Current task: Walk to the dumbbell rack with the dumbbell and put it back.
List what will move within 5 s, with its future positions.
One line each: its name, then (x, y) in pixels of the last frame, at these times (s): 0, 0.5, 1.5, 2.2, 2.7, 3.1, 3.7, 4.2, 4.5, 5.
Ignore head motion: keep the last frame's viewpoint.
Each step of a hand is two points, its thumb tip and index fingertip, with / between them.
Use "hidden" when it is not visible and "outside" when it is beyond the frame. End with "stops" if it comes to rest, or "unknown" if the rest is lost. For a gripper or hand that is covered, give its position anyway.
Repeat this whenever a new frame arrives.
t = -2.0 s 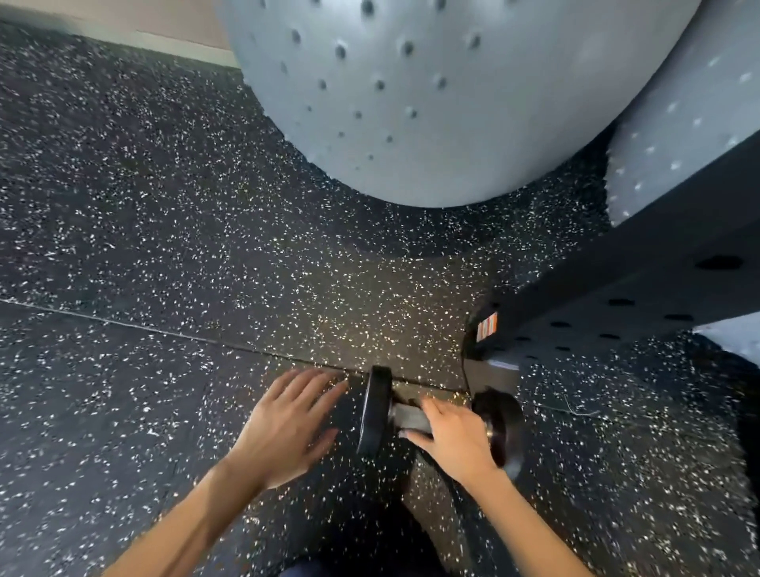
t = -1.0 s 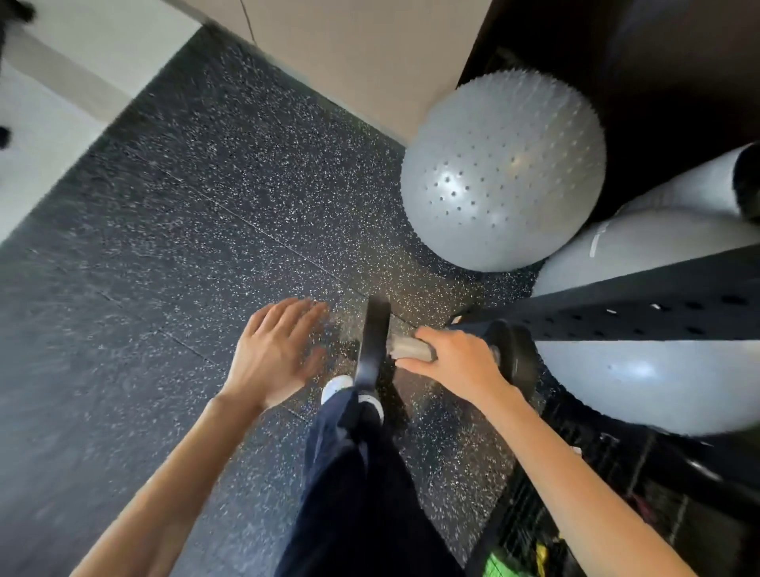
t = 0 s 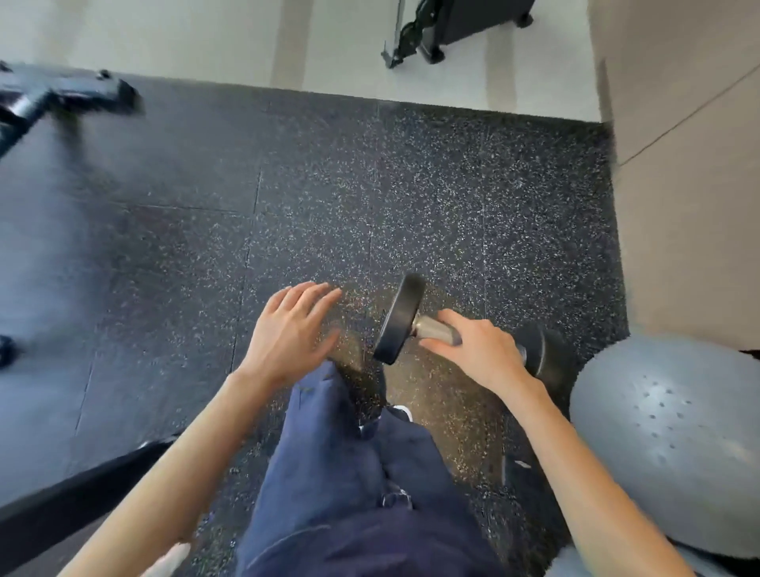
small black dumbbell marked 2: (473, 341) (248, 231) outside outside outside outside outside outside outside outside
left hand: (338, 331)/(333, 297) (106, 276)/(97, 251) outside outside outside outside outside outside outside outside
right hand: (420, 338)/(432, 320) (199, 257)/(220, 235) outside outside outside outside outside outside outside outside

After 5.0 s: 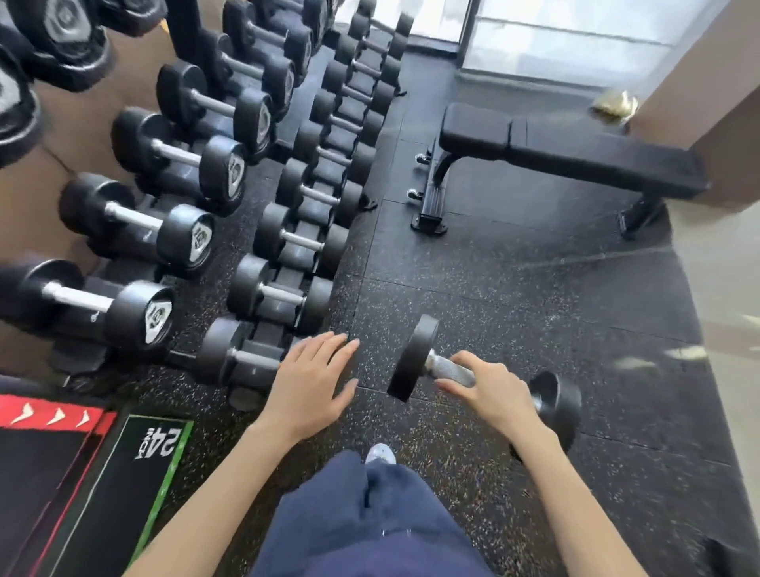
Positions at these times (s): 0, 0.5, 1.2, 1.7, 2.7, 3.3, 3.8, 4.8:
small black dumbbell marked 2: (484, 387) (492, 275) (489, 123) (497, 20) outside outside outside outside
left hand: (354, 380)/(350, 348) (392, 263)/(388, 248) (409, 128)/(403, 125) (426, 42)/(417, 41) outside outside outside outside
right hand: (435, 377)/(449, 364) (451, 279)/(463, 279) (457, 133)/(462, 136) (469, 31)/(474, 36) outside outside outside outside

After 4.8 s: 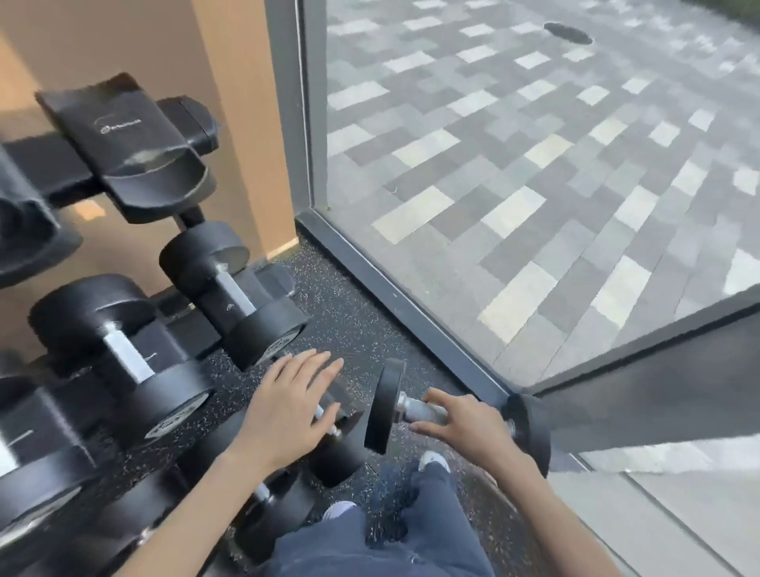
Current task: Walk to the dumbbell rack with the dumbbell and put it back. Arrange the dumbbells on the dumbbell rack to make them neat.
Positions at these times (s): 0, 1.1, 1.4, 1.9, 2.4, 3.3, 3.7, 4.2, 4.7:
small black dumbbell marked 2: (457, 419) (348, 170) (254, 114) (129, 72) (110, 111) (108, 103) stops
left hand: (334, 402)/(332, 367) (313, 242)/(279, 240) (243, 194)/(206, 199) (187, 186)/(149, 199) (193, 187)/(157, 202) (222, 219)/(185, 205) (289, 250)/(249, 236) (379, 336)/(335, 322) (333, 345)/(295, 325)
right hand: (407, 425)/(421, 399) (341, 201)/(316, 193) (251, 148)/(232, 145) (146, 116)/(129, 114) (123, 137)/(112, 152) (258, 135)/(224, 101) (343, 205)/(317, 171) (417, 263)/(387, 229) (375, 300)/(343, 266)

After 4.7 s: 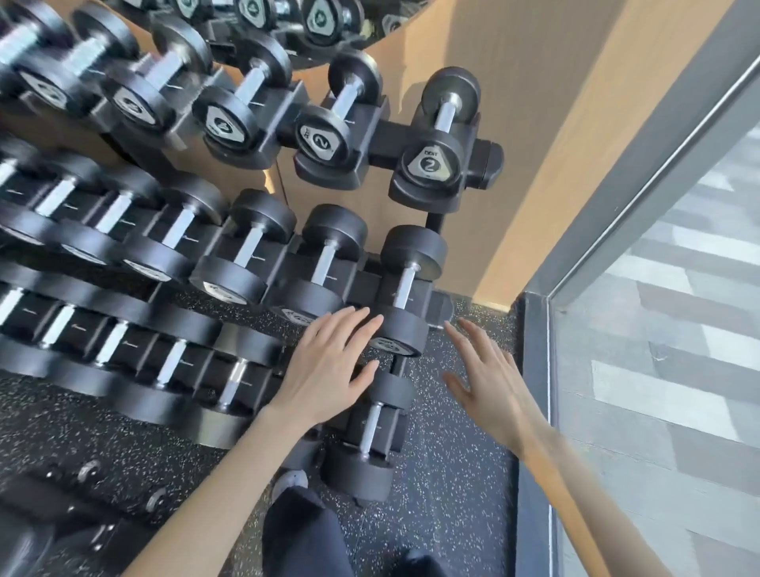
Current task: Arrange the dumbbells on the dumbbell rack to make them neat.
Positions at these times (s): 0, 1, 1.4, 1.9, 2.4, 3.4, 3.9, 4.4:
left hand: (373, 358)/(373, 321) (260, 206)/(272, 184) (289, 157)/(290, 127) (311, 137)/(315, 123) (310, 140)/(316, 121) (251, 158)/(249, 127) (197, 173)/(193, 141) (218, 138)/(218, 102)
right hand: (444, 372)/(448, 322) (320, 193)/(325, 157) (327, 140)/(334, 110) (344, 135)/(349, 121) (342, 138)/(344, 121) (315, 161)/(322, 123) (270, 191)/(273, 154) (224, 114)/(236, 92)

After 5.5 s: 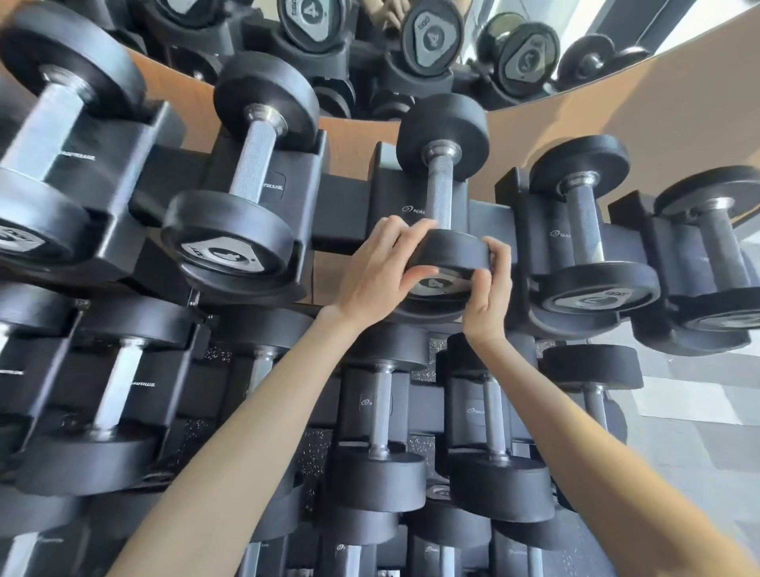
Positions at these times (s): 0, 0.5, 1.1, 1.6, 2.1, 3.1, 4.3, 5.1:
left hand: (436, 254)/(426, 221) (402, 255)/(399, 228) (404, 251)/(398, 230) (441, 265)/(430, 231) (349, 315)/(352, 259) (160, 542)/(150, 454) (212, 233)/(213, 182) (213, 229)/(223, 185)
right hand: (478, 257)/(472, 245) (425, 250)/(431, 234) (438, 254)/(441, 236) (466, 256)/(472, 248) (459, 309)/(494, 249) (347, 540)/(366, 445) (283, 254)/(281, 216) (242, 227)/(265, 220)

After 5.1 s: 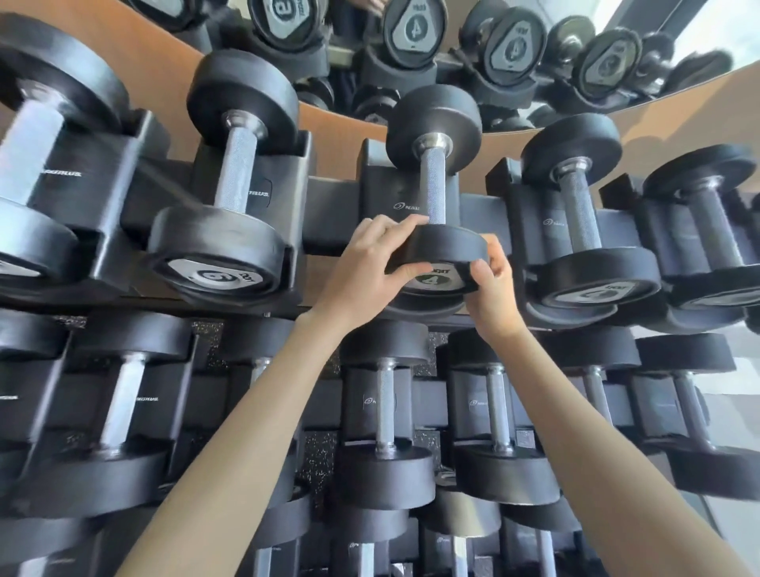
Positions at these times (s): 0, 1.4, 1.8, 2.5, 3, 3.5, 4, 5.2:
left hand: (427, 260)/(420, 216) (216, 476)/(190, 383) (189, 545)/(172, 465) (94, 351)/(113, 282) (224, 257)/(224, 198) (178, 247)/(164, 205) (184, 242)/(188, 204) (143, 222)/(184, 216)
right hand: (455, 257)/(456, 246) (445, 425)/(465, 348) (388, 492)/(392, 423) (229, 369)/(251, 294) (258, 287)/(285, 231) (231, 265)/(251, 206) (211, 244)/(244, 218) (223, 246)/(240, 218)

